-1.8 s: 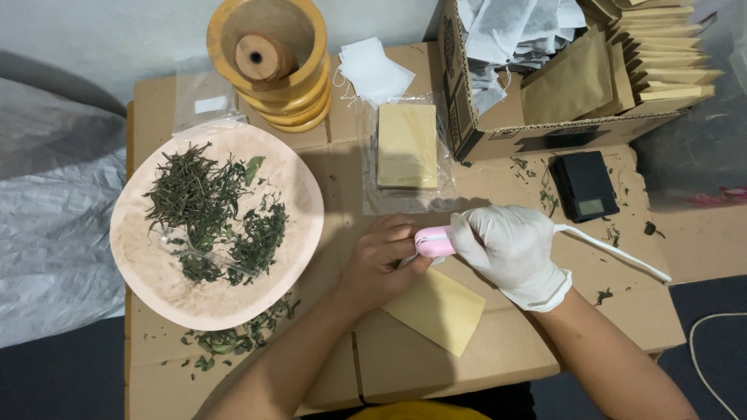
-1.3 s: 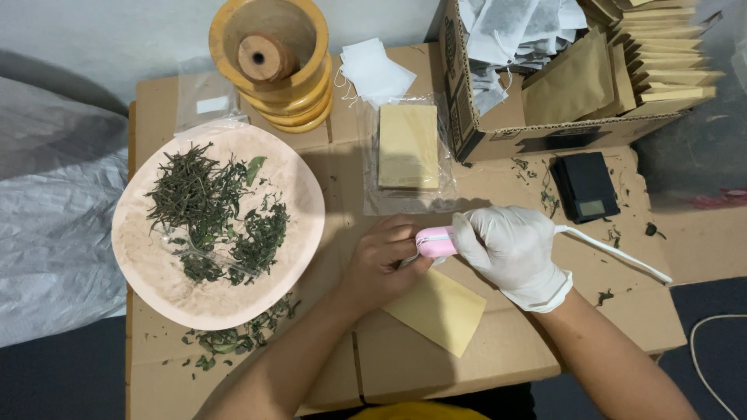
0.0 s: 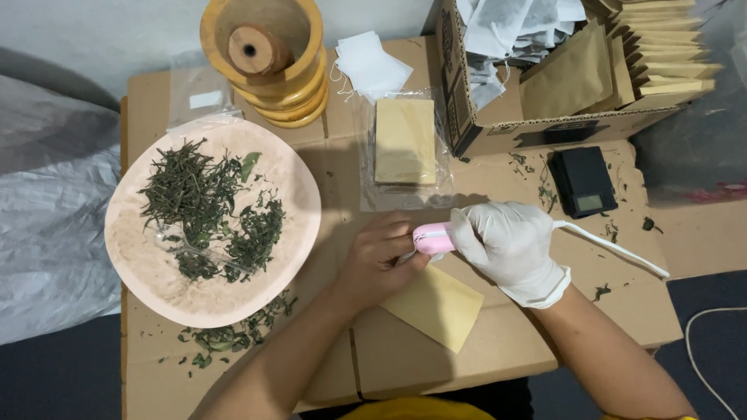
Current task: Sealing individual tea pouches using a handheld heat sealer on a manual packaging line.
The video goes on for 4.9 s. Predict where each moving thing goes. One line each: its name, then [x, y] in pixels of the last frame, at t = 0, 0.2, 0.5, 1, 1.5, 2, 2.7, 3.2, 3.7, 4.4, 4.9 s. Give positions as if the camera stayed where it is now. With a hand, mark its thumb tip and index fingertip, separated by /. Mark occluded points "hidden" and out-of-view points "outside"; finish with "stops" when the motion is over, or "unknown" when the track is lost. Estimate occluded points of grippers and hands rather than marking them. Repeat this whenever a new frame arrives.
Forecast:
pink handheld heat sealer: [469, 234] [468, 234] [468, 234] [469, 234] [474, 233] [484, 225] [500, 214] [466, 231] [479, 225] [468, 231] [463, 235]
left hand: [432, 245]/[416, 262] [431, 246]/[417, 262] [431, 246]/[417, 262] [432, 244]/[412, 267] [432, 248]/[416, 269] [430, 243]/[417, 263] [420, 232]/[409, 258] [434, 239]/[410, 265] [435, 239]/[420, 261] [435, 240]/[435, 247] [437, 245]/[417, 272]
right hand: [456, 207]/[475, 241] [456, 207]/[477, 241] [456, 208]/[479, 242] [455, 208]/[476, 241] [465, 207]/[481, 241] [475, 198]/[490, 233] [489, 184]/[503, 224] [453, 210]/[464, 235] [463, 192]/[494, 234] [434, 235]/[448, 211] [436, 219]/[457, 237]

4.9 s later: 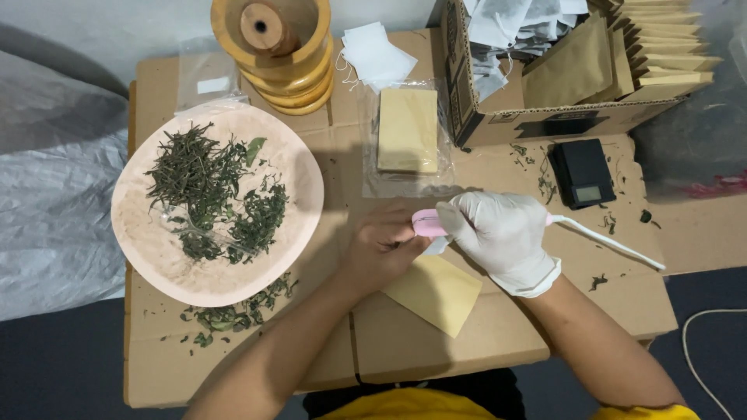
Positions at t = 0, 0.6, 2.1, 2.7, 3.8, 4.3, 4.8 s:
pink handheld heat sealer: [467, 222] [486, 216] [518, 194] stops
white filled tea bag: [432, 239] [434, 237] [414, 211] [482, 156] [456, 177] [450, 186] [442, 187]
kraft paper pouch: [433, 291] [433, 291] [433, 291] [432, 285] [387, 195] stops
left hand: [443, 227]/[422, 255] [434, 230]/[430, 243] [427, 216]/[424, 199] [446, 329]/[479, 273] [429, 216]/[401, 148] [435, 221]/[413, 159] [434, 220]/[415, 158]
right hand: [441, 206]/[462, 224] [467, 187]/[490, 226] [434, 205]/[440, 195] [495, 154]/[502, 151] [462, 174]/[468, 167] [449, 183]/[447, 180] [451, 192]/[452, 188]

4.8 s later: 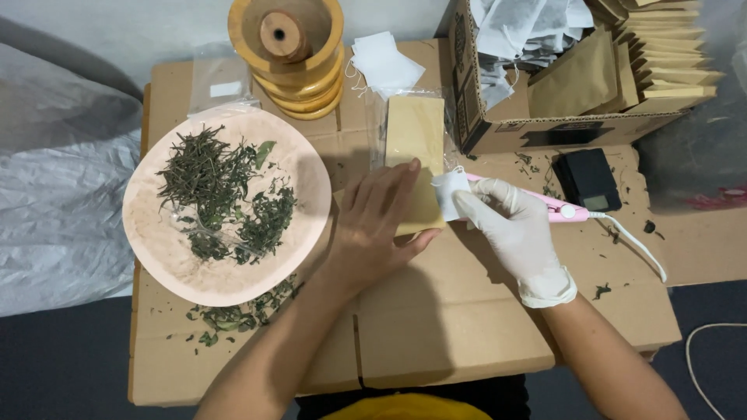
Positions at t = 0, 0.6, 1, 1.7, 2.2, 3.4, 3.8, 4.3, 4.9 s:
left hand: [439, 228]/[422, 166] [438, 227]/[419, 164] [439, 229]/[425, 168] [442, 234]/[432, 173] [440, 231]/[412, 164] [438, 231]/[415, 167] [442, 235]/[436, 179] [444, 237]/[445, 185] [445, 237]/[446, 183]
right hand: [456, 200]/[458, 196] [456, 195]/[459, 190] [453, 195]/[454, 191] [446, 212]/[446, 203] [444, 211]/[438, 200] [436, 225]/[434, 208] [440, 218]/[428, 221] [438, 214]/[417, 215] [431, 216]/[412, 214]

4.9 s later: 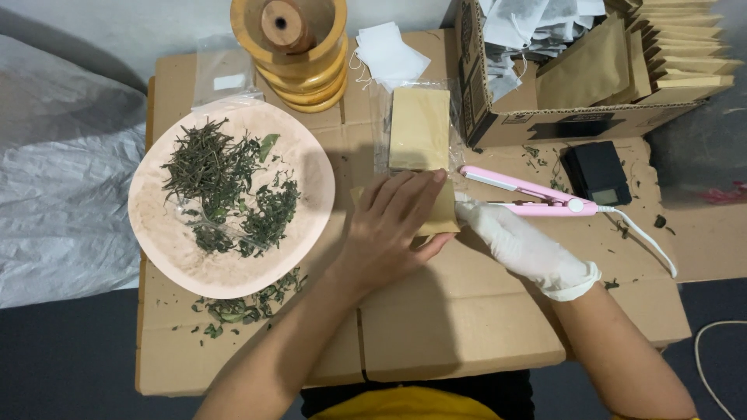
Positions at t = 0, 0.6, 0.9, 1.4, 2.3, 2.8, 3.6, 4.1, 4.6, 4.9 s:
kraft paper pouch: [409, 208] [406, 212] [396, 201] [408, 202] [427, 237] [432, 247] [443, 281] [441, 278] [422, 255] [428, 249]
left hand: [449, 231]/[450, 176] [445, 231]/[452, 187] [435, 214]/[400, 155] [441, 225]/[395, 160] [419, 202]/[423, 198] [420, 205]/[426, 199] [414, 228]/[422, 209] [413, 231]/[423, 216] [415, 218]/[420, 194] [420, 219]/[427, 186]
right hand: [434, 209]/[416, 208] [432, 235]/[420, 246] [439, 219]/[436, 186] [450, 203]/[452, 189] [453, 207]/[455, 197] [444, 211]/[447, 197] [454, 230]/[447, 205] [456, 228]/[443, 213] [441, 220]/[434, 196] [442, 223]/[440, 204]

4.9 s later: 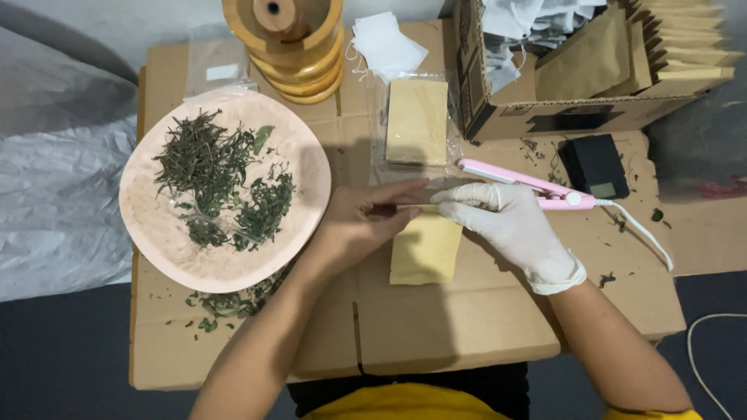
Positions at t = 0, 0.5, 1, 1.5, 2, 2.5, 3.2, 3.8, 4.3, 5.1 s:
kraft paper pouch: [426, 244] [425, 243] [427, 253] [416, 243] [413, 241] [410, 249] [415, 252] [415, 240] [419, 239] [414, 281]
left hand: [418, 213]/[426, 180] [426, 211]/[428, 201] [427, 215]/[427, 216] [423, 209]/[422, 210] [431, 212]/[427, 205] [424, 193]/[423, 217] [426, 216]/[420, 219] [412, 200]/[410, 226] [402, 190]/[413, 213] [440, 237]/[464, 249]
right hand: [441, 218]/[439, 199] [431, 213]/[433, 202] [433, 222]/[434, 210] [441, 224]/[440, 209] [439, 225]/[441, 217] [444, 228]/[447, 219] [442, 226]/[441, 223] [453, 215]/[452, 212] [455, 203]/[454, 200] [450, 237]/[445, 228]

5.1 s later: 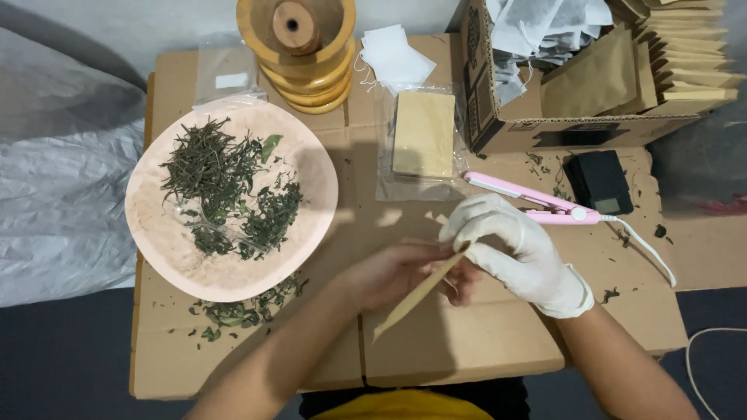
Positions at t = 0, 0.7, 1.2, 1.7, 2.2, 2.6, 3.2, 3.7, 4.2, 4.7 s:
pink handheld heat sealer: [532, 204] [532, 204] [532, 204] [532, 204] [532, 204] [532, 204] [529, 209] [529, 212] [487, 231] [486, 230]
kraft paper pouch: [421, 292] [422, 250] [423, 242] [422, 237] [423, 237] [424, 236] [413, 226] [415, 228] [431, 246] [435, 250]
left hand: [448, 248]/[471, 261] [437, 218]/[435, 221] [426, 208]/[421, 209] [416, 204]/[414, 201] [416, 201]/[413, 198] [414, 200]/[410, 194] [385, 189]/[387, 187] [390, 189]/[392, 186] [425, 209]/[423, 207] [430, 213]/[425, 208]
right hand: [459, 249]/[454, 241] [455, 224]/[455, 216] [464, 217]/[464, 216] [467, 212]/[466, 213] [464, 212]/[465, 208] [472, 209]/[471, 206] [477, 226]/[496, 166] [503, 225]/[492, 184] [455, 247]/[460, 220] [452, 237]/[458, 219]

